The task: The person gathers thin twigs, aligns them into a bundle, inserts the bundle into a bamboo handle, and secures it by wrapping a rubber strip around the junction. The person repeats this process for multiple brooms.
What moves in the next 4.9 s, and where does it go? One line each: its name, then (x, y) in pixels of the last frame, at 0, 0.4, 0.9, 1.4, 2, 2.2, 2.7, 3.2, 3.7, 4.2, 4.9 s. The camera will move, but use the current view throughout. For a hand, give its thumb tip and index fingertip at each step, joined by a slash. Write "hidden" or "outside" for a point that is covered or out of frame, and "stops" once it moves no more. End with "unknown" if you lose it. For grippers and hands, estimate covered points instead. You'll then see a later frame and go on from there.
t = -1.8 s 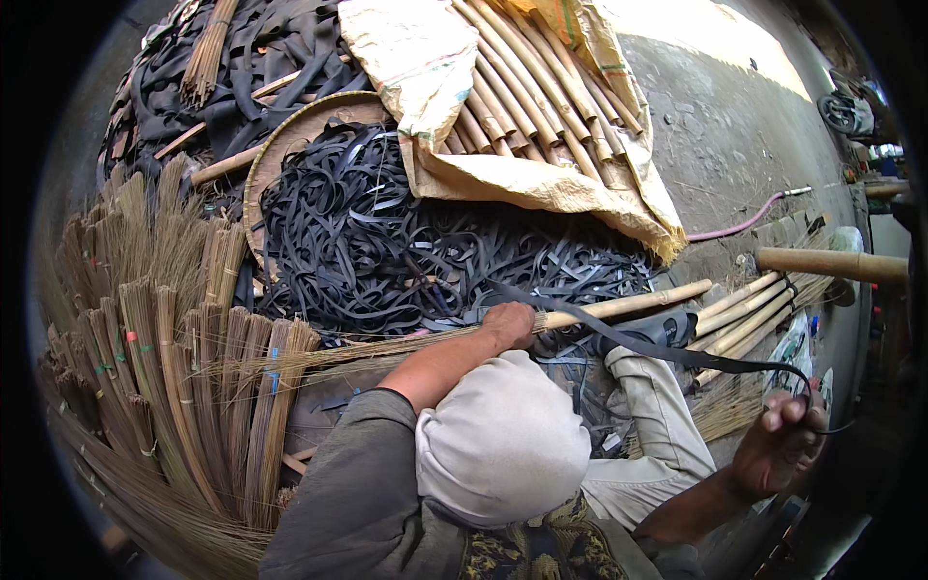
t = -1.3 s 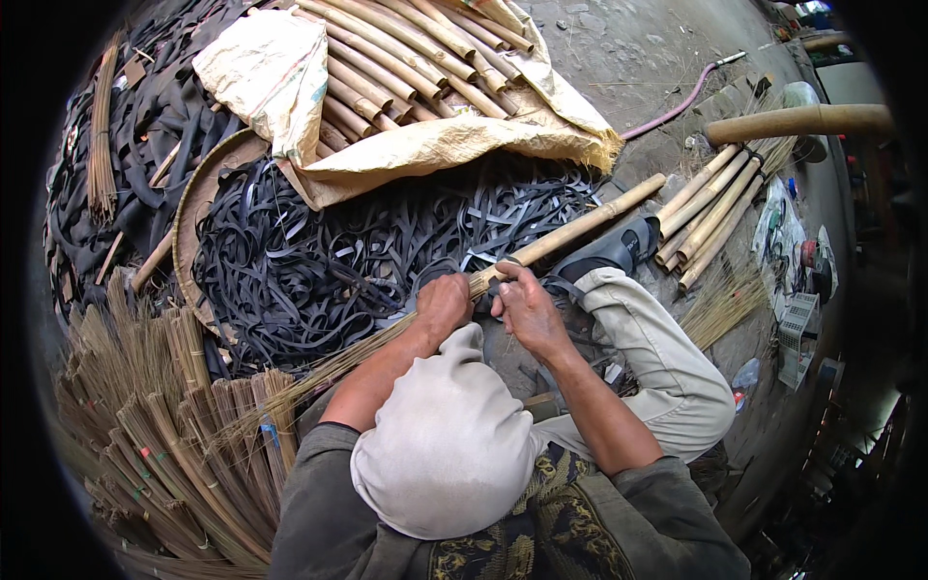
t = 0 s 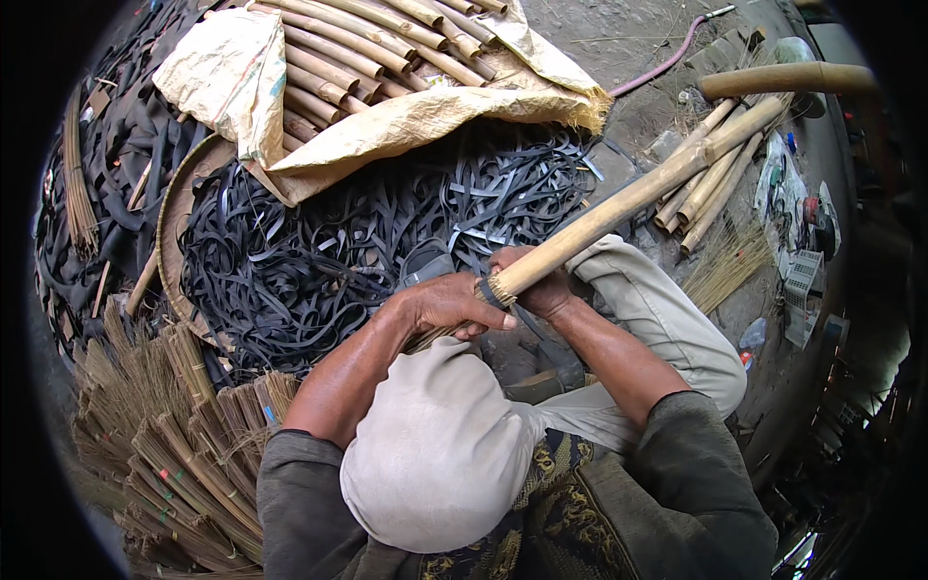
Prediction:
bamboo-handled twig broom: (587, 232) (580, 199) (549, 220) (547, 207) (547, 217) (543, 211) (627, 251) (598, 193) (562, 226) (548, 225) (549, 200)
black rubber strip: (490, 294) (478, 252) (478, 278) (499, 282) (505, 285) (493, 284) (509, 298) (488, 255) (495, 280) stops
left hand: (507, 328)/(494, 324) (483, 290)/(469, 275) (487, 288)/(476, 285) (498, 285)/(481, 279) (491, 280)/(465, 270) (481, 273)/(459, 272) (525, 334)/(501, 326) (491, 283)/(470, 268) (504, 295)/(491, 285) (496, 280)/(473, 271) (486, 271)/(468, 263)
right hand: (495, 272)/(497, 265) (485, 233)/(499, 241) (502, 287)/(492, 304) (532, 298)/(519, 315) (529, 279)/(515, 300) (524, 313)/(520, 336) (517, 255)/(526, 258) (482, 227)/(508, 224) (513, 288)/(502, 298) (514, 273)/(505, 289) (525, 324)/(522, 340)

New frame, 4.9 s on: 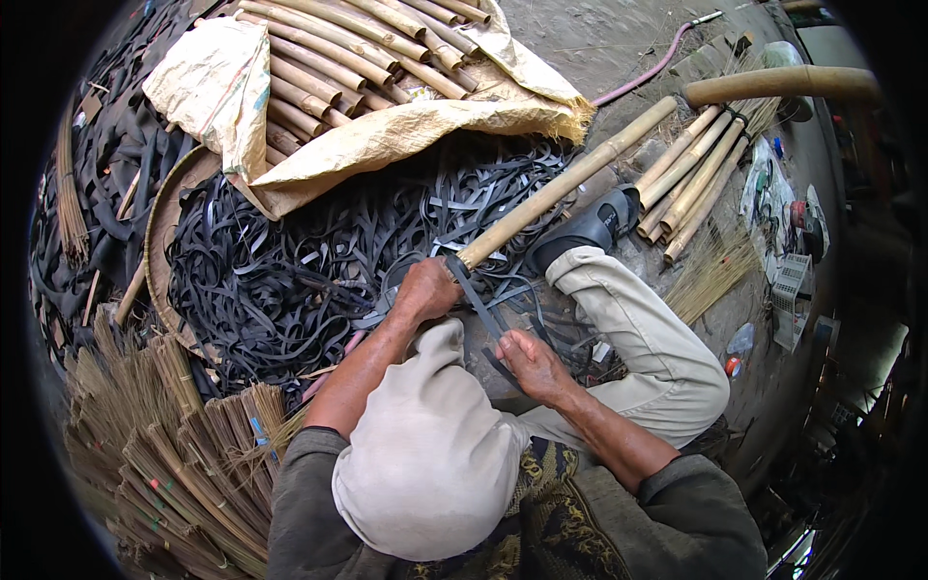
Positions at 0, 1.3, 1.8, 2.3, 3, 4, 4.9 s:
bamboo-handled twig broom: (529, 212) (530, 224) (521, 229) (519, 230) (523, 243) stops
black rubber strip: (474, 297) (453, 278) (458, 279) (462, 291) stops
left hand: (466, 284)/(449, 276) (460, 293)/(445, 277) (458, 292)/(439, 278) (462, 300)/(438, 285) (469, 325)/(461, 320) (459, 299)/(448, 293) (473, 316)/(467, 313)
right hand: (505, 337)/(502, 353) (476, 263)/(467, 292) (471, 293)/(466, 298) (488, 330)/(486, 340) (476, 291)/(476, 304) (484, 308)/(483, 324) (479, 288)/(477, 299)

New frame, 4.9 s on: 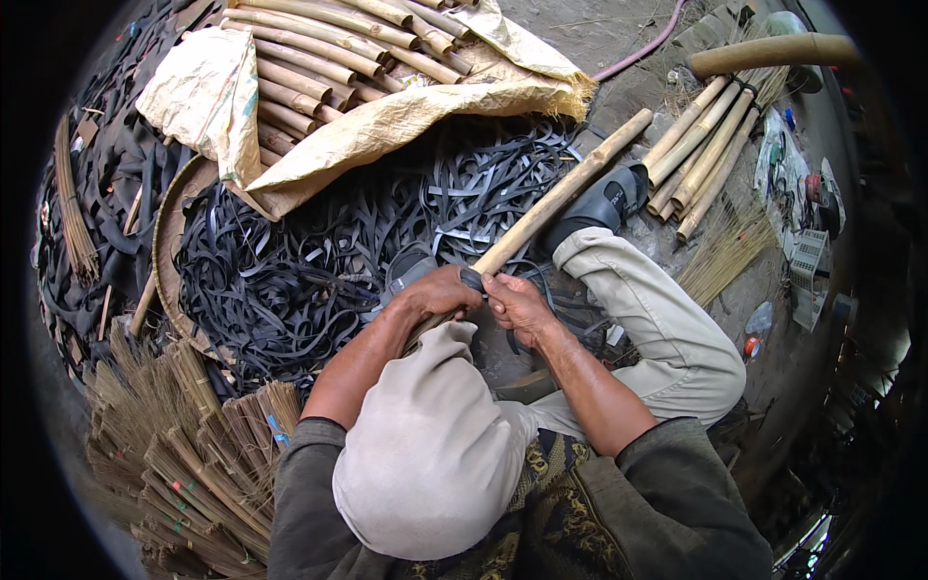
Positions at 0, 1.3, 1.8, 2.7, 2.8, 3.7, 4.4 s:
bamboo-handled twig broom: (532, 222) (525, 212) (525, 211) (539, 215) (550, 205) (541, 212) (550, 210)
left hand: (480, 305)/(474, 301) (470, 277)/(446, 274) (470, 272)/(445, 272) (483, 282)/(469, 278) (481, 282)/(465, 274) (479, 266)/(470, 278) (474, 267)/(459, 280)
right hand: (483, 276)/(482, 286) (490, 281)/(489, 302) (515, 339)/(523, 367) (502, 269)/(506, 267) (490, 244)/(495, 233) (482, 279)/(485, 278) (473, 284)/(487, 276)

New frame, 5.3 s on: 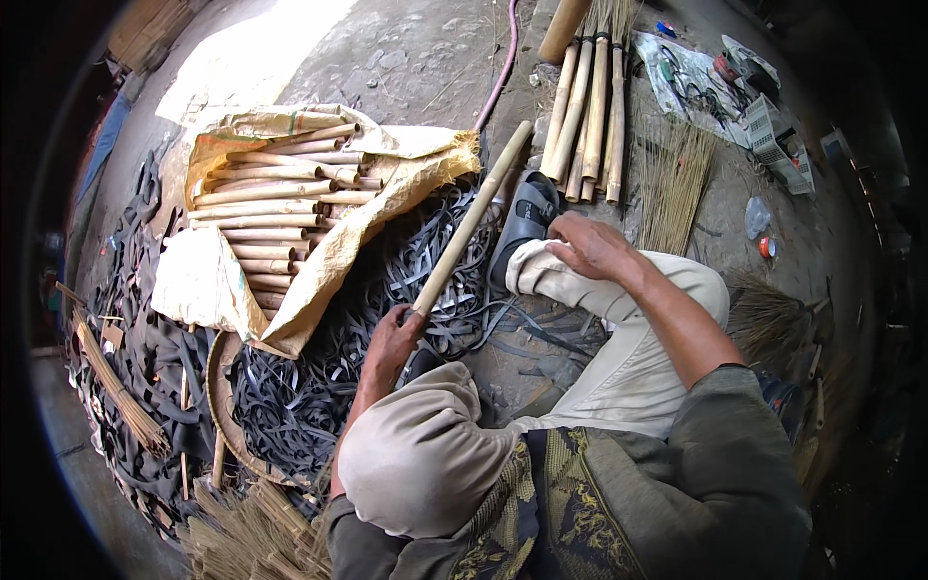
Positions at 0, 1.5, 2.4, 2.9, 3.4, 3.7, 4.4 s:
bamboo-handled twig broom: (455, 249) (632, 141) (585, 99) stops
black rubber strip: (413, 318) (641, 87) (599, 36) stops
bundle of thin twigs: hidden hidden hidden hidden (671, 241) (675, 239) (707, 207)
left hand: (424, 311)/(421, 311) (340, 298)/(335, 272) (332, 299)/(325, 281) (303, 323)/(297, 312) (308, 314)/(305, 304) (307, 315)/(305, 305) (309, 308)/(304, 297)
right hand: (556, 249)/(562, 236) (576, 259)/(579, 273) (659, 300)/(664, 305) (652, 281)/(665, 288) (644, 280)/(649, 286) (653, 275)/(666, 280) (682, 261)/(688, 265)

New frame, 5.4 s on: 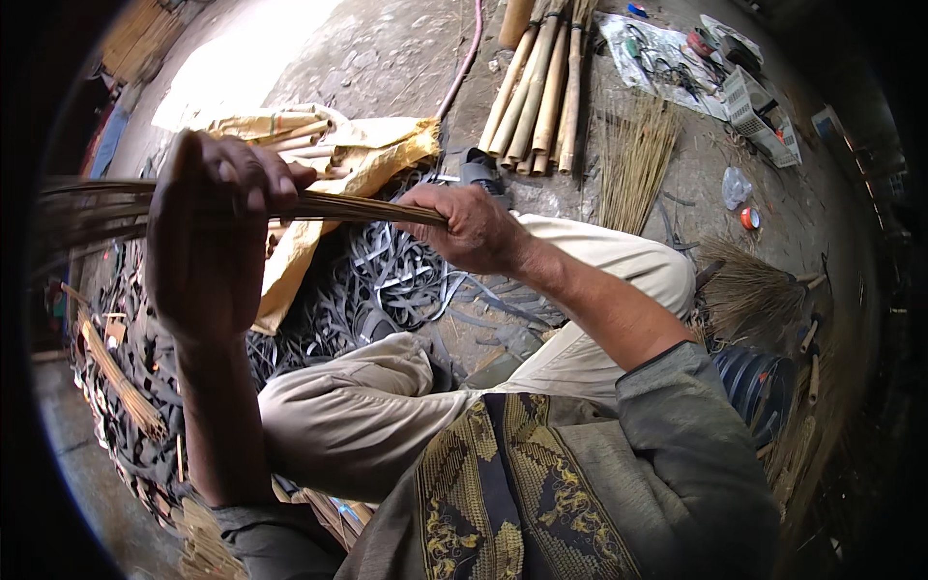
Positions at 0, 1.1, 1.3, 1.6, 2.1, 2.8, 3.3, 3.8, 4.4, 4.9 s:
bundle of thin twigs: (276, 204) (312, 92) (176, 199) (152, 220) (218, 166) (337, 129) (330, 137) (369, 63) (254, 141) (200, 416)
bamboo handle: hidden hidden hidden hidden hidden (260, 252) (226, 266) (320, 229) (355, 300) (298, 304)
left hand: (175, 157)/(238, 162) (369, 211)/(371, 249) (208, 171)/(237, 225) (177, 190)/(208, 228) (274, 178)/(306, 208) (267, 260)/(290, 250) (236, 264)/(246, 266) (360, 362)/(351, 351) (318, 386)/(318, 374) (243, 404)/(246, 361)
right hand: (409, 226)/(411, 220) (250, 107)/(246, 117) (361, 94)/(323, 111) (362, 167)/(303, 205) (322, 249)/(332, 240) (411, 233)/(424, 241) (415, 238)/(426, 245) (426, 210)/(432, 224) (327, 238)/(343, 237) (270, 351)/(257, 342)

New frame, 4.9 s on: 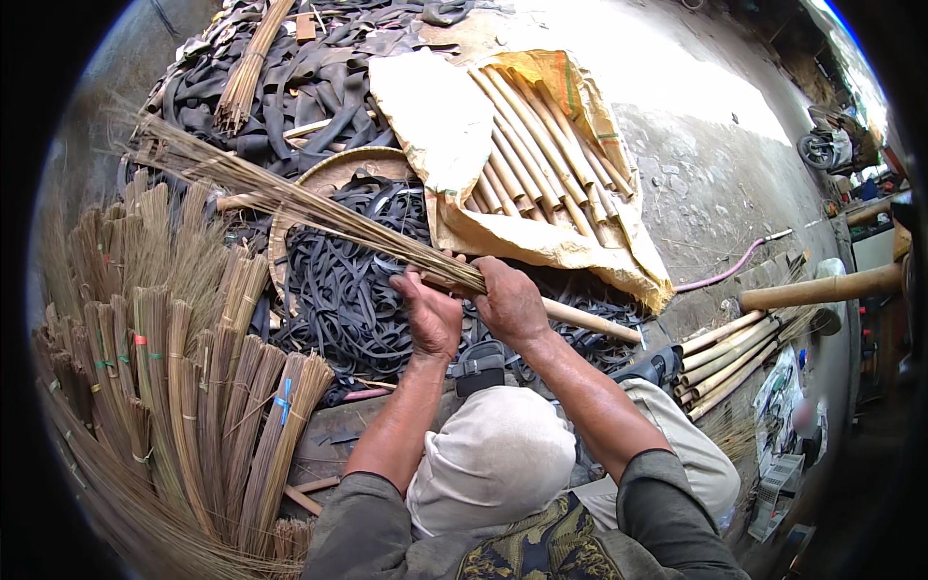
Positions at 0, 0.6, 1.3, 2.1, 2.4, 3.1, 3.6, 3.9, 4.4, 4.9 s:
bundle of thin twigs: (326, 213) (310, 272) (347, 292) (517, 373) (523, 374) (520, 377) (524, 381) (524, 377) stops
bamboo handle: (551, 309) (555, 305) (597, 324) (614, 343) (614, 345) (611, 344) (606, 341) stops
left hand: (393, 281)/(427, 251) (465, 267)/(460, 250) (495, 358)/(481, 338) (518, 391)/(502, 384) (524, 394)/(511, 389) (521, 398)/(509, 387) (530, 401)/(521, 390) (533, 397)/(529, 383) (527, 392)/(517, 385) (521, 391)/(512, 375)
right hand: (473, 289)/(476, 269) (477, 276)/(470, 255) (478, 316)/(486, 307) (546, 373)/(566, 362) (527, 372)/(515, 378) (536, 358)/(529, 365) (540, 357)/(533, 364) (541, 354)/(533, 362) (555, 364)/(559, 364) (546, 364)/(547, 362)

